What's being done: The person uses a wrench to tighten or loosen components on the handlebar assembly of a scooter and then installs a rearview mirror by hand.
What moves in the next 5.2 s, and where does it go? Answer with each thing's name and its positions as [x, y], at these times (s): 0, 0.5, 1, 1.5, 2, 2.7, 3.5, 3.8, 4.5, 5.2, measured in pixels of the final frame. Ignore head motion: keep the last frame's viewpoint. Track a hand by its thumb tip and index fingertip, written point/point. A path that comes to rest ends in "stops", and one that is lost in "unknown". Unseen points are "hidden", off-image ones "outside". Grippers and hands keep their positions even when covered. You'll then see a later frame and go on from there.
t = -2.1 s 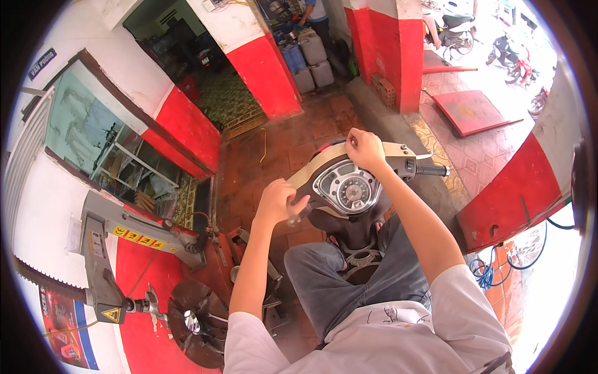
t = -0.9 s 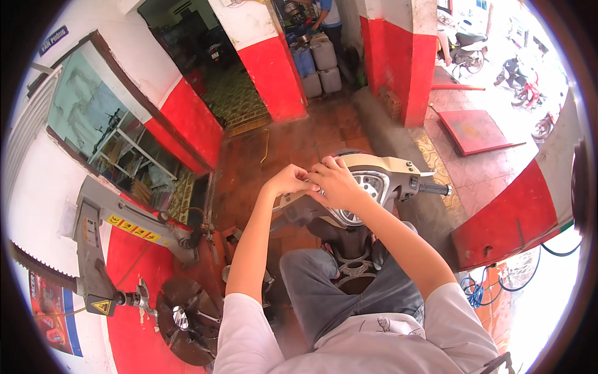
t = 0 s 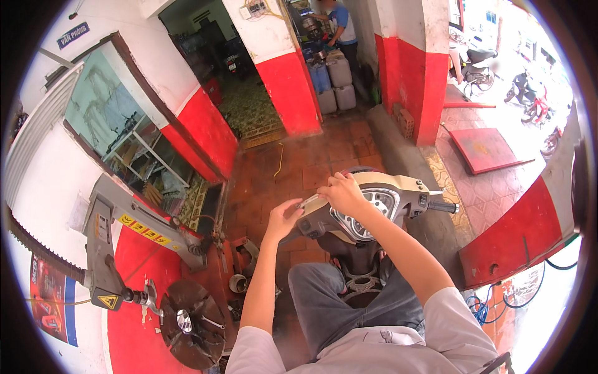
silver combination wrench: [313, 198] [314, 183] [269, 280] [258, 336] [281, 321] [386, 228] [425, 187] [428, 186] [433, 192] [434, 183]
small silver mirror bolt: hidden [295, 199] [240, 283] [229, 331] hidden hidden hidden hidden hidden hidden
left hand: [301, 212]/[300, 201] [299, 204]/[290, 188] [238, 291]/[233, 289] [227, 331]/[229, 332] [223, 322]/[223, 326] [308, 248]/[296, 223] [300, 232]/[294, 223] [307, 227]/[295, 208] [444, 215]/[448, 202] [442, 208]/[440, 205]
right hand: [322, 197]/[322, 193] [325, 182]/[322, 178] [282, 283]/[274, 290] [271, 339]/[262, 342] [290, 323]/[284, 326] [392, 241]/[388, 238] [430, 189]/[432, 192] [434, 187]/[435, 191] [440, 201]/[445, 198] [438, 193]/[446, 194]

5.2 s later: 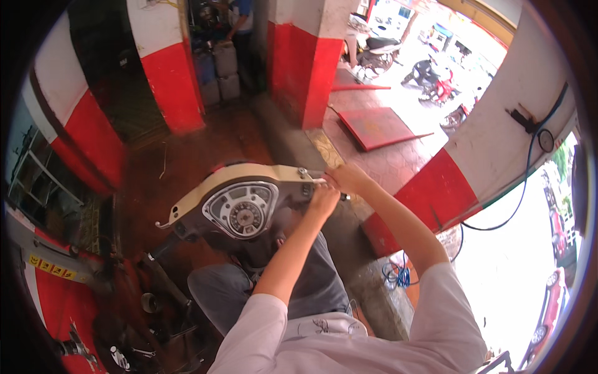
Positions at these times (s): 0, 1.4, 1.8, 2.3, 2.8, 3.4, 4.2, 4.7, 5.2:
left hand: [332, 196]/[329, 193] [300, 179]/[304, 172] [300, 177]/[305, 170] [300, 180]/[304, 170] [300, 177]/[305, 167] [302, 178]/[307, 167] [303, 178]/[308, 171] stops

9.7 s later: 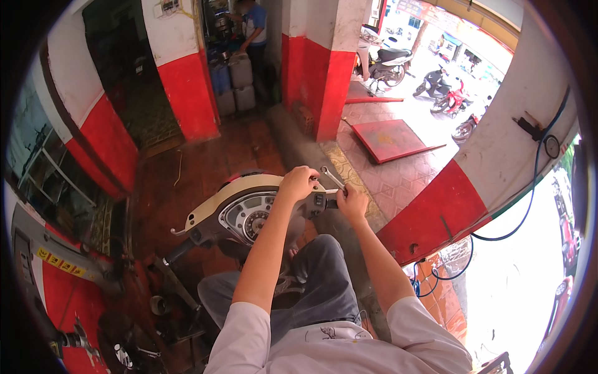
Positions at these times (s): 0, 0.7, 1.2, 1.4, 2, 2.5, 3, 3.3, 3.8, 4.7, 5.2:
silver combination wrench: [336, 181] [335, 181] [304, 230] [259, 258] [188, 357] [195, 352] [172, 338] [160, 342] [147, 348] stops
small silver mirror bolt: [314, 179] [313, 176] [271, 240] [241, 270] [166, 360] [159, 358] [152, 356] stops
left hand: [318, 183]/[317, 175] [314, 180]/[313, 175] [270, 247]/[268, 234] [246, 276]/[240, 262] [172, 358]/[174, 358] [157, 353]/[158, 356] [209, 341]/[216, 336] [188, 339]/[194, 336] [157, 340]/[162, 340] [228, 295]/[220, 281] [267, 286]/[266, 277]
right hand: [341, 190]/[346, 194] [340, 190]/[345, 194] [290, 239]/[287, 234] [252, 263]/[252, 260] [213, 345]/[209, 344] [220, 339]/[215, 340] [196, 330]/[194, 332] [194, 330]/[189, 328] [219, 336]/[215, 339] [222, 295]/[217, 291] [264, 283]/[255, 285]

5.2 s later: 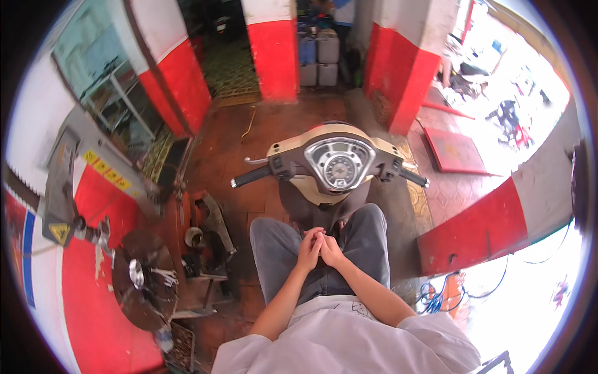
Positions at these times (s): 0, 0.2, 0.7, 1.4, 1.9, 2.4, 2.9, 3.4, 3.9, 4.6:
left hand: [321, 237]/[323, 228] [326, 238]/[327, 230] outside unknown
right hand: [320, 234]/[309, 235] [323, 236]/[314, 236] [501, 337]/[508, 326] unknown

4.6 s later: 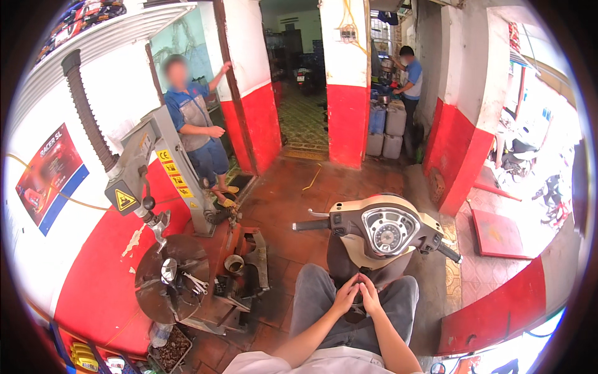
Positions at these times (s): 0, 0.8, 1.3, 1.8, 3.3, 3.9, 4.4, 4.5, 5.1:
small silver mirror bolt: [195, 292] [195, 292] [195, 292] [195, 292] [195, 292] [201, 286] [207, 281] [238, 290] [282, 308]
left hand: [358, 284]/[357, 274] [353, 285]/[354, 275] [344, 279]/[352, 275] [346, 287]/[350, 285] [223, 290]/[223, 293] [204, 297]/[198, 289] [216, 288]/[203, 276] [243, 298]/[232, 285] [264, 301]/[254, 290]
right hand: [361, 284]/[360, 275] [356, 286]/[358, 274] [367, 280]/[360, 275] [359, 285]/[356, 287] [353, 289]/[352, 291] [346, 293]/[347, 294] [303, 302]/[303, 302] [285, 301]/[283, 304] [283, 312]/[282, 314]

